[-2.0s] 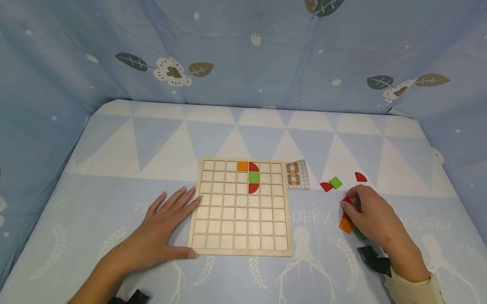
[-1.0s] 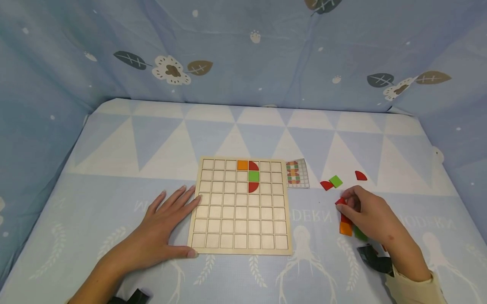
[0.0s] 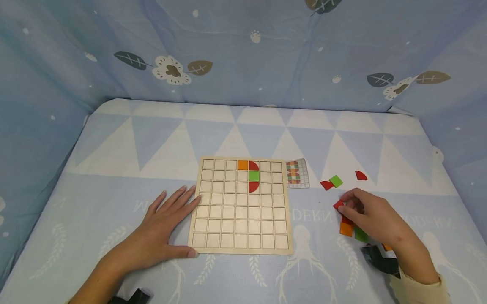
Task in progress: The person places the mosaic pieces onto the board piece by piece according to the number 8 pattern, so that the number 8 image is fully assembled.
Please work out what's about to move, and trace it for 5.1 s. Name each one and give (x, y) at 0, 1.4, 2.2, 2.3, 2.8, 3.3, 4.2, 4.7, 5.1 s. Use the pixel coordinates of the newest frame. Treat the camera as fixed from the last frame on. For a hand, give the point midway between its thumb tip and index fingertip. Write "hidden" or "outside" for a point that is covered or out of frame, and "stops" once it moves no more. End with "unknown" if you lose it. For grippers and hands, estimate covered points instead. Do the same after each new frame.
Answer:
orange square tile: hidden (360, 225) (361, 222) (362, 222) (322, 206) (279, 189) (241, 187) stops
right hand: (338, 208) (353, 221) (358, 224) (359, 225) (356, 219) (280, 192) (241, 188) (243, 190) (310, 201)

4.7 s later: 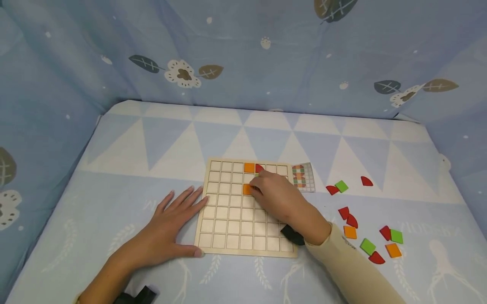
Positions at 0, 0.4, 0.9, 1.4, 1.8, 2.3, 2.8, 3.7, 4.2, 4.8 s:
red quarter-circle tile: (344, 212) (344, 212) (343, 212) (337, 210) (335, 211) (332, 213) (314, 202) (241, 184) (240, 180) (240, 188)
right hand: (249, 191) (316, 204) (336, 216) (332, 211) (328, 211) (329, 218) (314, 205) (241, 182) (239, 179) (239, 184)

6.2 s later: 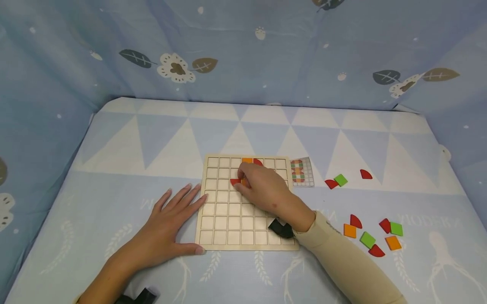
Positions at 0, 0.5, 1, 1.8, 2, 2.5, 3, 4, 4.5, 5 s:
right hand: (235, 184) (238, 183) (318, 171) (324, 186) (325, 187) (324, 187) (323, 188) (324, 189) (325, 188) (321, 189)

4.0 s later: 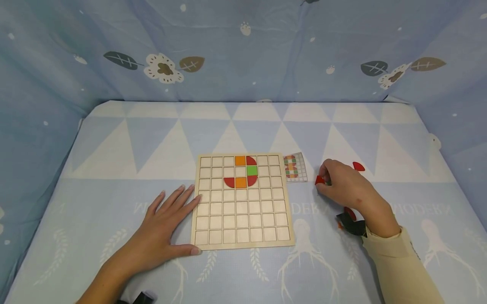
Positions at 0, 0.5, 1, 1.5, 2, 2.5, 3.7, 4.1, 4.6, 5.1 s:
red quarter-circle tile: (320, 179) (319, 179) (317, 181) (310, 175) (275, 167) (232, 158) (228, 162) stops
right hand: (317, 183) (319, 183) (315, 184) (307, 178) (274, 169) (230, 158) (224, 164) (228, 168) (234, 186) (311, 190)

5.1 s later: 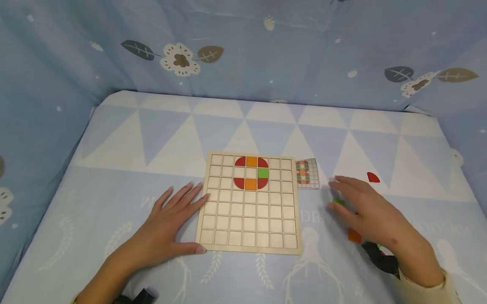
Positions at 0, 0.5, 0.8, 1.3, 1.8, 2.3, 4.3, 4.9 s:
green square tile: (339, 202) (339, 202) (337, 207) (329, 211) (328, 210) (329, 215) (334, 210) (333, 209)
right hand: (324, 197) (344, 211) (339, 218) (336, 217) (322, 215) (326, 217) (327, 214) (327, 213)

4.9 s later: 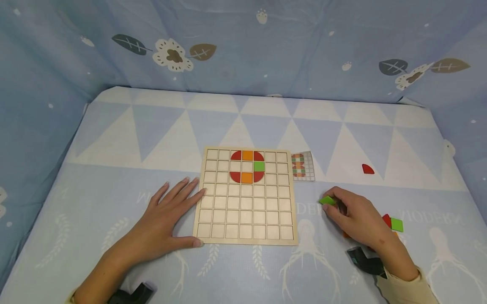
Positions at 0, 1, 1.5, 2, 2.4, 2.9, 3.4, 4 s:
green square tile: (328, 201) (323, 204) (324, 211) (324, 211) (324, 211) (324, 211) (324, 211) hidden
orange square tile: (348, 232) (348, 232) (348, 232) (348, 232) (349, 232) (345, 227) (342, 213) (255, 191)
red quarter-circle tile: hidden hidden hidden (346, 220) (346, 220) (339, 218) (334, 213) hidden
right hand: (322, 205) (322, 202) (327, 204) (335, 207) (343, 223) (343, 232) (337, 219) (257, 194)

